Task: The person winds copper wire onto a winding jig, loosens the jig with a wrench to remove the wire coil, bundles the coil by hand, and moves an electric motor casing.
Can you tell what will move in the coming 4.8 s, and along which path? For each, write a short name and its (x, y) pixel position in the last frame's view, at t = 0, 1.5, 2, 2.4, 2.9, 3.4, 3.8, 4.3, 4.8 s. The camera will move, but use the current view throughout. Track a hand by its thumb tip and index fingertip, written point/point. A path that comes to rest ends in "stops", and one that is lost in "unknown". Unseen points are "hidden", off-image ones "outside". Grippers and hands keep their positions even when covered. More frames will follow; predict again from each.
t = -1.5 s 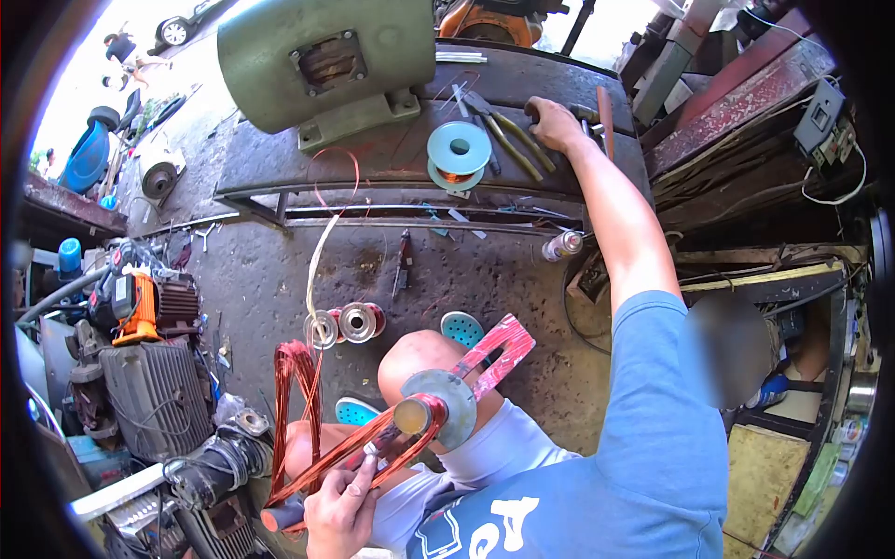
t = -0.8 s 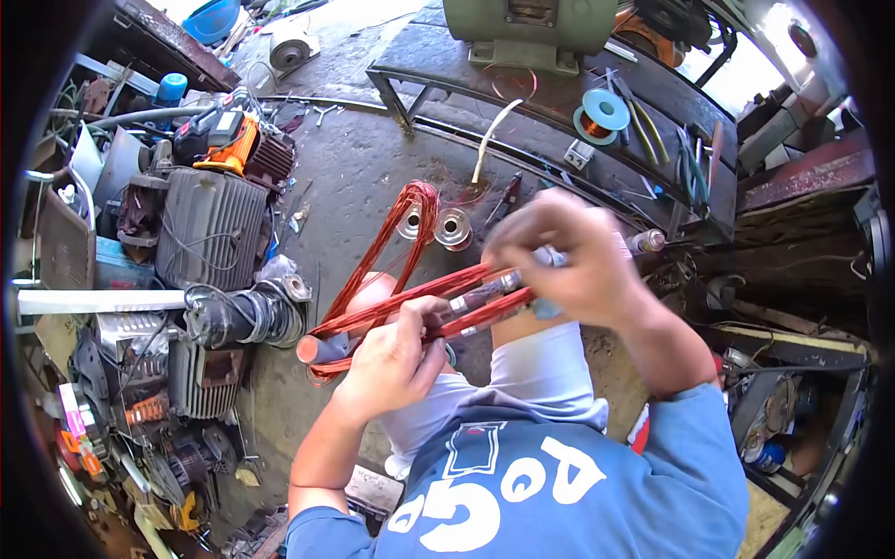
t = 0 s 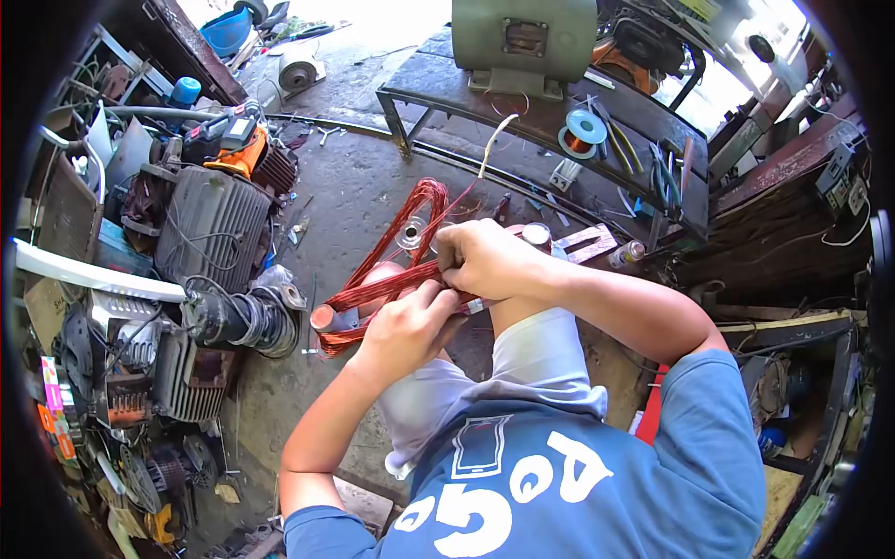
red metal winding jig: (461, 296) (452, 287) (454, 286) (448, 283) (450, 286) (449, 293) (448, 294) (437, 294) (432, 298)
left hand: (458, 322)/(451, 302) (453, 315)/(446, 304) (453, 313)/(443, 303) (448, 316)/(453, 294) (453, 318)/(448, 302) (455, 323)/(439, 316) (456, 326)/(445, 318) (310, 329)/(293, 302) (302, 337)/(323, 317)
right hand: (452, 274)/(454, 268) (469, 318)/(469, 298) (468, 315)/(469, 299) (467, 310)/(466, 293) (468, 311)/(468, 298) (467, 314)/(463, 305) (469, 318)/(464, 310) (469, 312)/(463, 303) (460, 325)/(458, 305)

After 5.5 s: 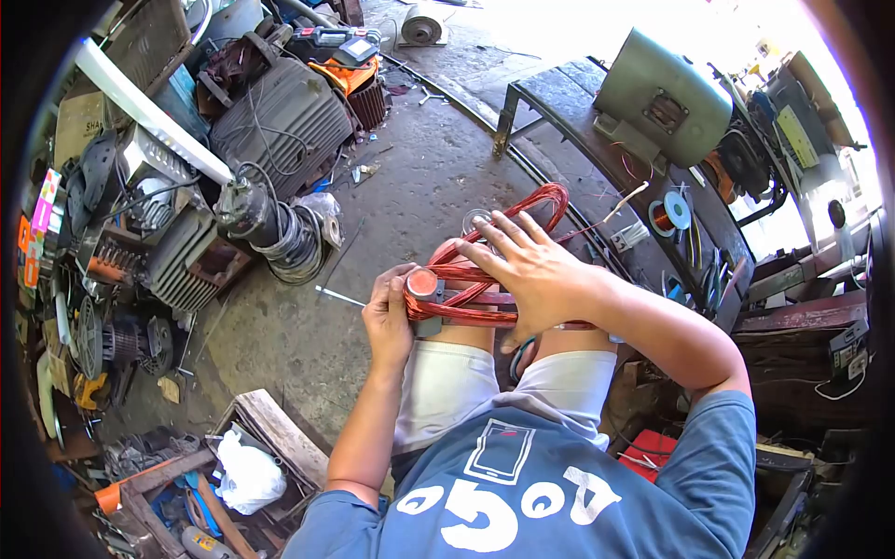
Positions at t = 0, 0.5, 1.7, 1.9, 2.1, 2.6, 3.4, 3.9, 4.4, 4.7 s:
red metal winding jig: (496, 299) (523, 304) (557, 314) (557, 316) (564, 315) (589, 313) (599, 276) stops
copper wire coil: (475, 284) (496, 290) (565, 285) (578, 288) (571, 273) (584, 278) (599, 252) stops
silver socket wrench: hidden hidden hidden hidden hidden hidden hidden hidden (750, 291) (662, 351)
left hand: (395, 278)/(415, 272) (393, 277)/(418, 271) (494, 319)/(507, 225) (507, 320)/(524, 242) (510, 318)/(525, 248) (528, 320)/(543, 260) (571, 295)/(579, 250) (562, 291)/(567, 246) (563, 285)/(564, 243) (569, 288)/(568, 245)
right hand: (508, 333)/(466, 241) (489, 302)/(486, 241) (532, 311)/(515, 268) (574, 265)/(574, 223) (716, 299)/(705, 318) (686, 319)/(670, 298) (641, 279)/(623, 277) (729, 297)/(729, 303) (741, 302)/(742, 303) (670, 364)/(664, 343)

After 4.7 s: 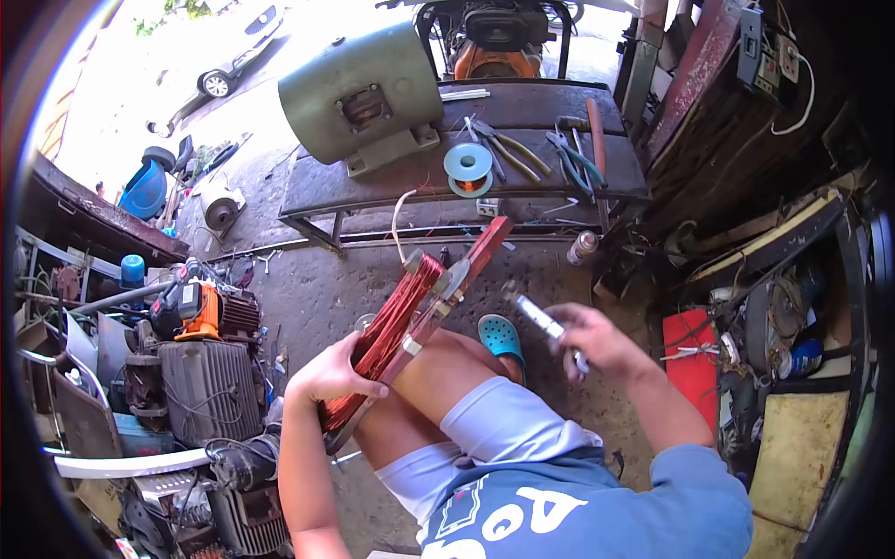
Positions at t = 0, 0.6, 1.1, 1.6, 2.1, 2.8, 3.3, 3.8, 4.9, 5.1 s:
silver socket wrench: (548, 326) (511, 312) (524, 306) (523, 303) (521, 285) (481, 333) (485, 347) (538, 274) (493, 257) (502, 263)
left hand: (385, 394)/(374, 344) (386, 405)/(376, 342) (386, 404)/(375, 342) (388, 399)/(373, 343) (398, 390)/(374, 337) (399, 385)/(366, 345) (390, 374)/(373, 344) (395, 370)/(384, 347) stops
right hand: (565, 333)/(548, 312) (533, 323)/(508, 302) (546, 310)/(516, 296) (558, 307)/(522, 294) (550, 289)/(522, 281) (491, 353)/(487, 326) (493, 405)/(479, 362) (568, 232)/(546, 252) (529, 217)/(508, 237) (499, 256)/(494, 274)

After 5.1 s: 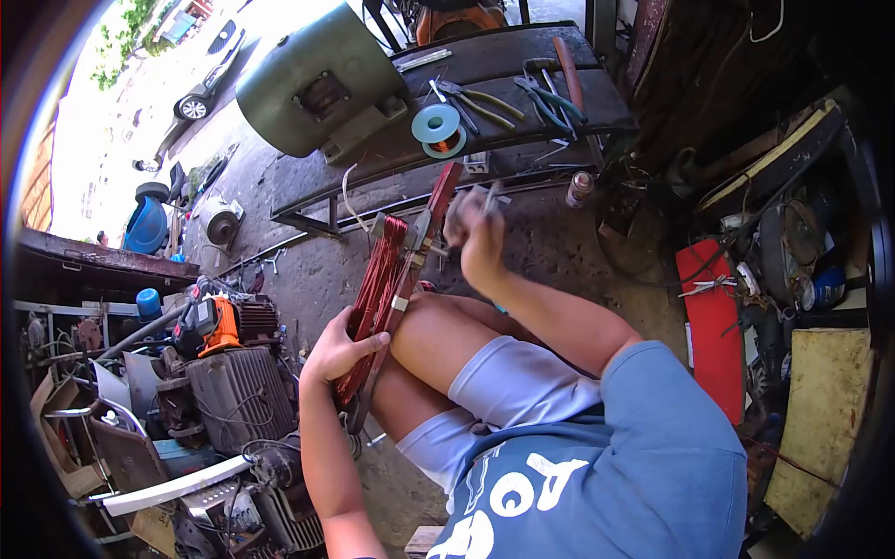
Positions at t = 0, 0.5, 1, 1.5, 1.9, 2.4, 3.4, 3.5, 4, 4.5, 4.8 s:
silver socket wrench: (473, 217) (495, 227) (475, 211) (486, 212) (463, 308) (493, 219) (461, 298) (454, 313) (470, 308) (505, 93) (508, 80)
right hand: (466, 210)/(467, 229) (495, 196)/(499, 224) (485, 170)/(491, 191) (499, 172)/(500, 196) (454, 349)/(455, 333) (503, 171)/(508, 200) (449, 307)/(457, 299) (443, 336)/(452, 320) (459, 337)/(464, 324) (472, 96)/(493, 85) (486, 105)/(491, 98)

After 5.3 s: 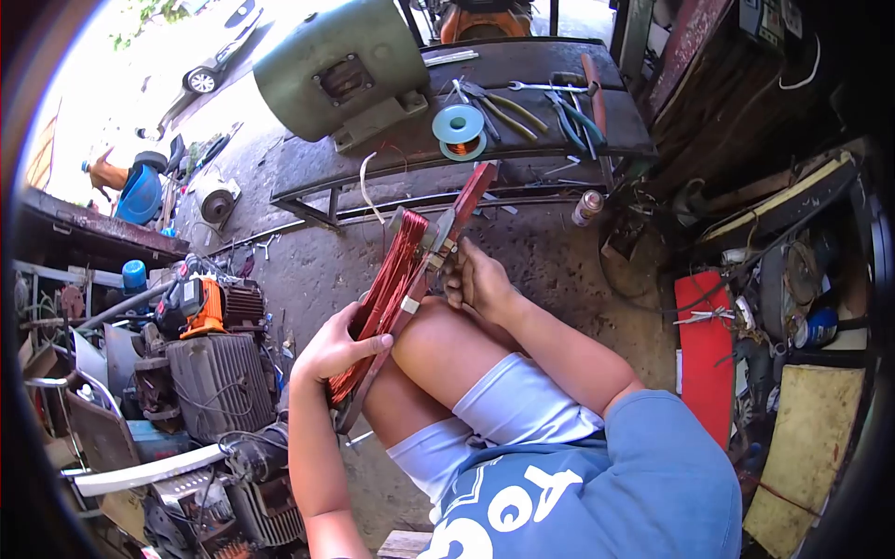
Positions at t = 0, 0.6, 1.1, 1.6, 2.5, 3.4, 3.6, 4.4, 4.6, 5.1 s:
red metal winding jig: (413, 299) (409, 304) (410, 306) (389, 295) (413, 310) (409, 313) (411, 318) (403, 350) (398, 357) (372, 380)
copper wire coil: (387, 289) (382, 299) (382, 297) (363, 293) (385, 301) (382, 302) (384, 307) (377, 327) (370, 352) (344, 383)
left hand: (392, 343)/(377, 311) (390, 347)/(370, 312) (391, 349)/(368, 313) (373, 343)/(367, 307) (391, 355)/(368, 321) (389, 357)/(366, 322) (389, 366)/(363, 322) (382, 389)/(351, 345) (385, 390)/(352, 344) (298, 390)/(303, 420)
right hand: (463, 237)/(449, 266) (457, 232)/(453, 258) (449, 231)/(457, 256) (434, 211)/(412, 236) (453, 238)/(465, 261) (477, 234)/(477, 221) (447, 225)/(449, 209) (420, 290)/(380, 237) (412, 339)/(351, 324) (388, 345)/(349, 342)

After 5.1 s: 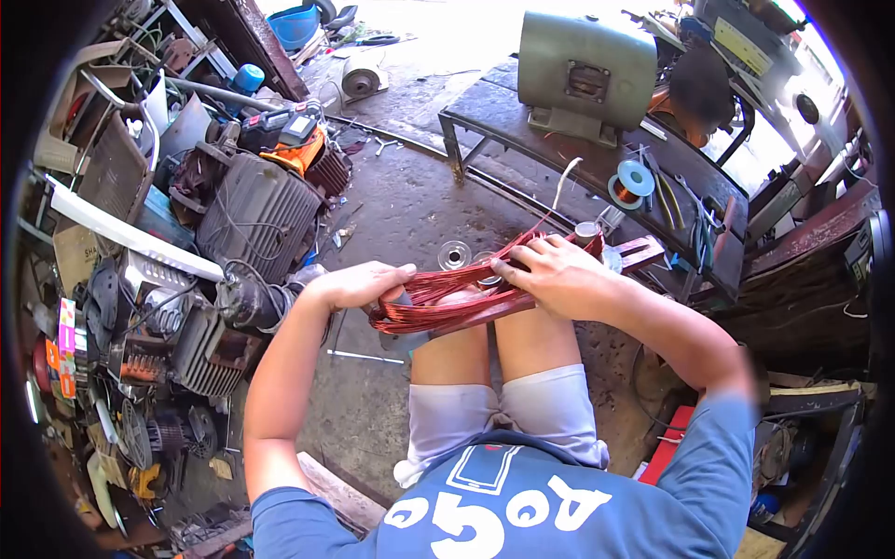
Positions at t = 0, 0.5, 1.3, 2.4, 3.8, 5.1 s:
red metal winding jig: (496, 305) (493, 311) (484, 313) (480, 313) (526, 307) (507, 392)
copper wire coil: (468, 291) (466, 300) (462, 313) (446, 324) (498, 303) (435, 224)
left hand: (416, 267)/(388, 297) (420, 306)/(428, 307) (416, 330)/(399, 312) (401, 333)/(387, 333) (395, 320)/(395, 296) (412, 363)/(409, 355)
right hand: (532, 287)/(502, 262) (533, 300)/(502, 266) (534, 311)/(470, 270) (533, 322)/(466, 273) (497, 293)/(519, 276) (438, 226)/(481, 219)

